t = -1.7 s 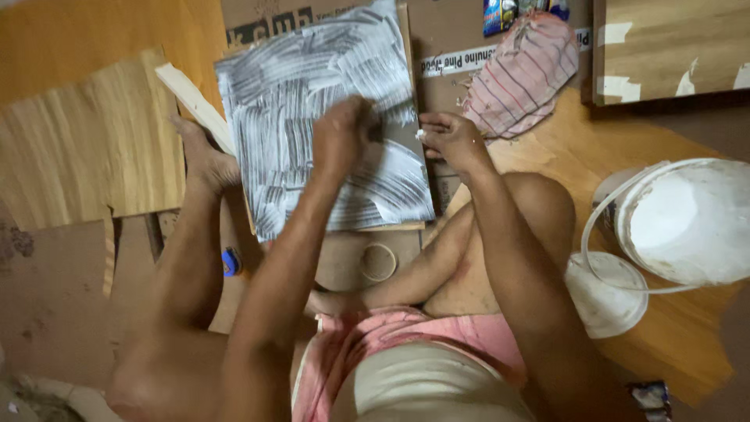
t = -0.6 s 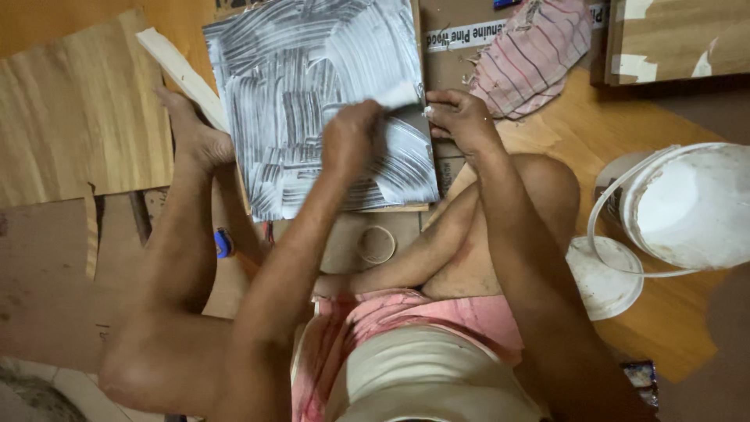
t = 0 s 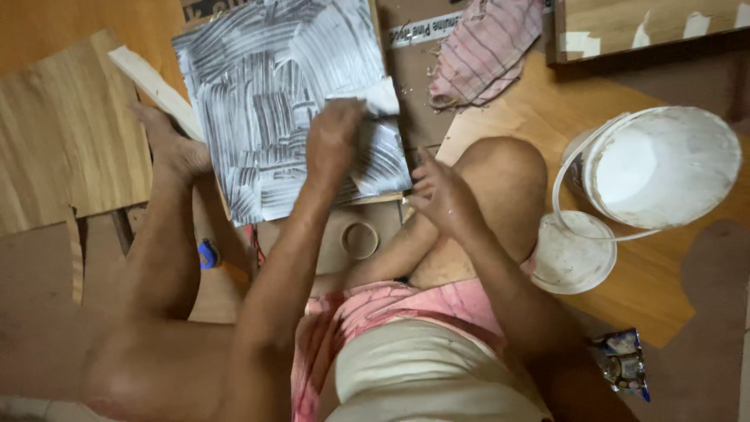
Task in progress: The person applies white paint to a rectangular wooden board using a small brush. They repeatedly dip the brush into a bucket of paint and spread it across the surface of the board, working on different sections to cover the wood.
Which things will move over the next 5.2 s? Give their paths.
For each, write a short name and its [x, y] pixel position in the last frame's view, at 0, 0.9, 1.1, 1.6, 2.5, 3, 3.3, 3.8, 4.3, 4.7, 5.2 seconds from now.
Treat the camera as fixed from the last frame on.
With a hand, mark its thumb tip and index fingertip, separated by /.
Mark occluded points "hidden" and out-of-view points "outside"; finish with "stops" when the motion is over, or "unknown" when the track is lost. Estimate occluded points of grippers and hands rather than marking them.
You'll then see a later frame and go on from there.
small orange glue spreader card: [373, 100] [393, 123] [404, 163] [406, 175] [211, 158] [234, 158] [275, 138] outside [291, 79] [328, 134] [272, 165]
dark laminate sheet with white streaks: [291, 105] [291, 105] [291, 105] [291, 105] [291, 105] [296, 90] [363, 70] outside outside stops
left hand: [358, 114]/[362, 107] [377, 144]/[377, 142] [378, 169]/[380, 164] [383, 180]/[390, 169] [208, 168]/[210, 167] [226, 166]/[229, 164] [266, 146]/[269, 143] [451, 5]/[454, 3] [287, 105]/[285, 102] [325, 154]/[328, 146] [263, 162]/[256, 159]
right hand: [413, 201]/[425, 147] [420, 194]/[429, 153] [420, 193]/[441, 148] [422, 193]/[445, 146] [425, 155]/[436, 128] [394, 154]/[419, 107] [470, 138]/[497, 85] outside [436, 183]/[444, 146] [394, 171]/[404, 125] [400, 172]/[406, 132]

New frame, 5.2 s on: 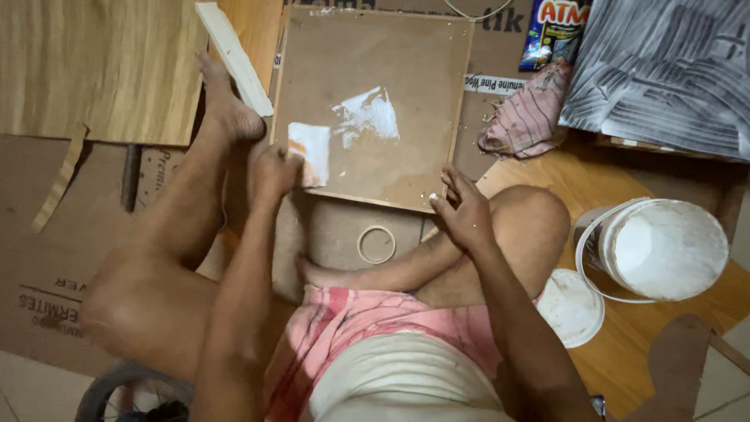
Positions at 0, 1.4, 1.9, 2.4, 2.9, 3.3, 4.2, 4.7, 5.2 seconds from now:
small orange glue spreader card: [308, 154] [541, 169] [453, 158] [393, 149] [357, 153] [333, 165] [303, 131] [348, 146] [330, 116]
brown rectangular wooden board: [368, 108] [368, 108] [368, 108] [368, 108] [368, 108] [368, 108] [368, 108] [368, 108] [379, 132]
white plastic bucket with handle: [660, 249] [623, 212] [464, 176] [458, 155] [535, 134] [662, 188] [619, 259] [599, 291] [599, 291]
left hand: [302, 148]/[294, 143] [501, 209]/[506, 195] [482, 175]/[487, 172] [383, 157]/[376, 153] [358, 171]/[355, 169] [318, 180]/[323, 173] [292, 144]/[291, 143] [328, 164]/[326, 165] [312, 131]/[310, 130]
right hand: [436, 197]/[452, 163] [694, 240]/[722, 225] [507, 189]/[523, 172] [488, 154]/[505, 146] [582, 142]/[589, 136] [713, 223]/[704, 233] unknown

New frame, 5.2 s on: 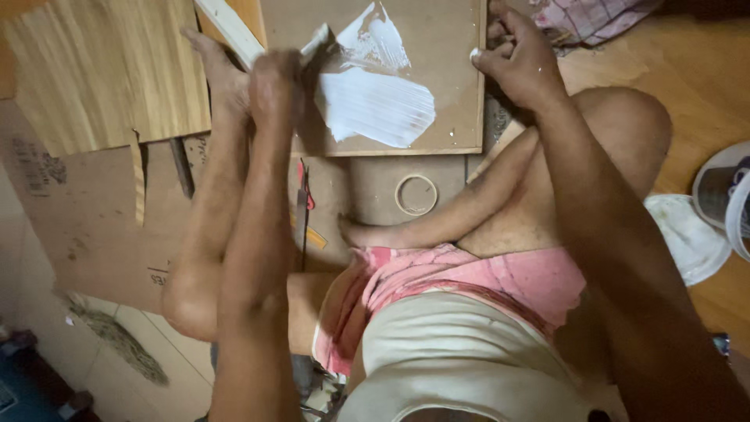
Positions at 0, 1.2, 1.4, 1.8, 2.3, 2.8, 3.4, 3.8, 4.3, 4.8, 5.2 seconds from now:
small orange glue spreader card: [316, 47] [289, 113] [295, 118] [294, 121] [294, 158] [324, 180] [294, 152] [278, 176] [312, 133] [286, 83] [397, 126]
brown rectangular wooden board: [375, 49] [367, 60] [362, 55] [365, 59] [358, 58] [346, 59] [344, 55] [350, 57] [364, 63] stops
left hand: [301, 73]/[299, 72] [270, 138]/[281, 126] [282, 143]/[288, 130] [273, 146]/[282, 135] [282, 181]/[281, 165] [312, 207]/[314, 186] [294, 173]/[290, 157] [284, 193]/[275, 185] [325, 155]/[324, 149] [278, 106]/[277, 97] [371, 144]/[365, 131]
right hand: [475, 59]/[484, 11] [489, 55]/[491, 11] [490, 55]/[491, 12] [492, 52]/[494, 12] [487, 46]/[490, 2] [481, 48]/[481, 7] [479, 49]/[481, 9] [483, 52]/[485, 11] [487, 56]/[489, 14] [480, 57]/[483, 14] [477, 57]/[480, 16]

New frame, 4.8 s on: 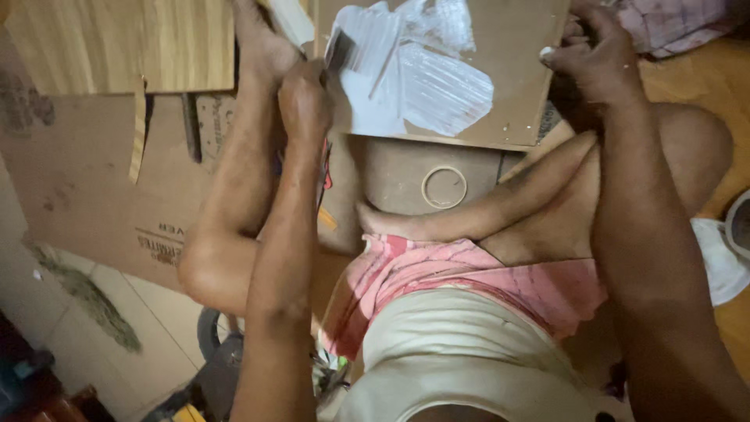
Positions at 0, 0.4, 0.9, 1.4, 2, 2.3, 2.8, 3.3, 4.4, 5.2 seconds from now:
small orange glue spreader card: [337, 53] [448, 116] [489, 115] [420, 117] [338, 46] [491, 113] [474, 180] [522, 158] [515, 178] [367, 78]
brown rectangular wooden board: [439, 41] [434, 39] [433, 43] [429, 43] [424, 41] [420, 43] [420, 47] [423, 48] [414, 47] [411, 38]
left hand: [325, 75]/[325, 66] [416, 130]/[413, 116] [459, 144]/[458, 134] [411, 142]/[407, 137] [353, 78]/[351, 68] [467, 140]/[467, 131] [451, 191]/[469, 173] [485, 179]/[492, 164] [479, 187]/[494, 168] [348, 99]/[352, 84]
right hand: [546, 55]/[557, 9] [543, 54]/[555, 11] [539, 56]/[551, 25] [539, 58]/[556, 38] [526, 58]/[540, 43] [525, 56]/[539, 43] [520, 59]/[534, 43] [521, 61]/[533, 48] [517, 61]/[530, 50] [520, 59]/[530, 27]

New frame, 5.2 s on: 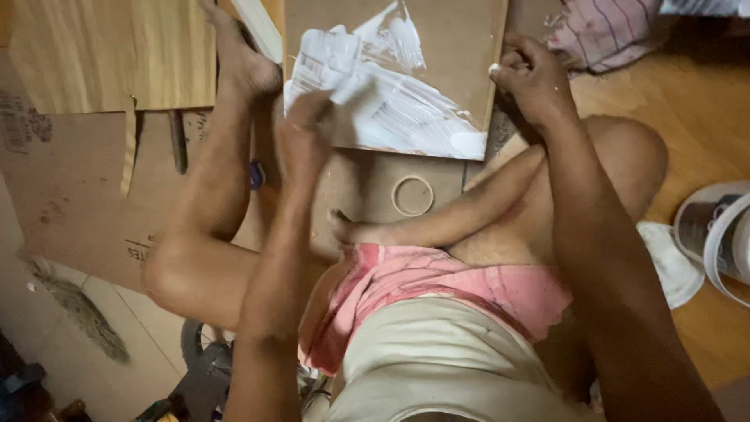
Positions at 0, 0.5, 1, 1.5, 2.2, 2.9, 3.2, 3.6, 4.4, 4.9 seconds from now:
small orange glue spreader card: [348, 91] [468, 134] [330, 115] [296, 103] [407, 139] [363, 6] [424, 115] [319, 147] [395, 138] [336, 122]
brown rectangular wooden board: [393, 53] [393, 58] [396, 61] [404, 63] [400, 60] [392, 51] [390, 59] [385, 67] [390, 63] [394, 66]
left hand: [331, 111]/[333, 98] [434, 152]/[435, 152] [329, 131]/[328, 133] [289, 124]/[288, 113] [396, 166]/[397, 159] [346, 31]/[343, 26] [392, 123]/[399, 112] [328, 181]/[329, 167] [389, 160]/[388, 150] [337, 142]/[331, 128]

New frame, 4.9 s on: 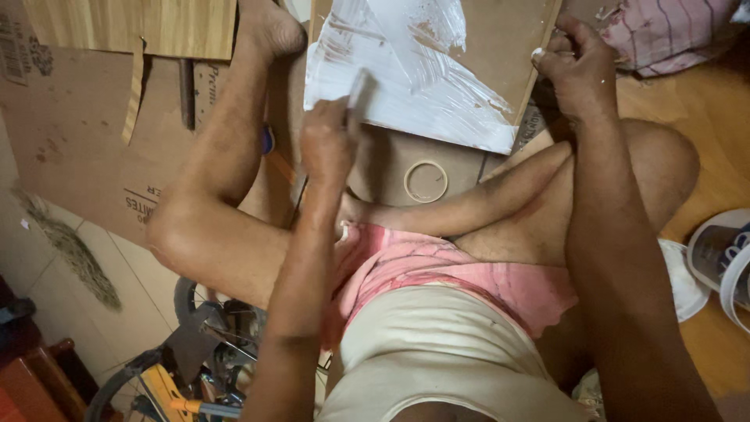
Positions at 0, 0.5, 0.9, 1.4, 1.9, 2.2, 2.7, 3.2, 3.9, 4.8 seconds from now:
small orange glue spreader card: [359, 96] [459, 130] [324, 71] [329, 95] [324, 106] [267, 29] outside outside [462, 104] [373, 53]
brown rectangular wooden board: [428, 41] [424, 33] [425, 33] [439, 23] [437, 16] [416, 18] [427, 40] stops
left hand: [357, 118]/[353, 103] [429, 148]/[429, 139] [325, 89]/[323, 79] [330, 113]/[332, 107] [317, 111]/[318, 93] [269, 44]/[273, 34] outside/[268, 2] outside [416, 126]/[423, 109] [347, 97]/[352, 83]
right hand: [538, 59]/[554, 22] [534, 53]/[548, 20] [542, 31]/[545, 15] [561, 2]/outside [538, 31]/[546, 11] [496, 107]/[500, 85] outside outside outside unknown

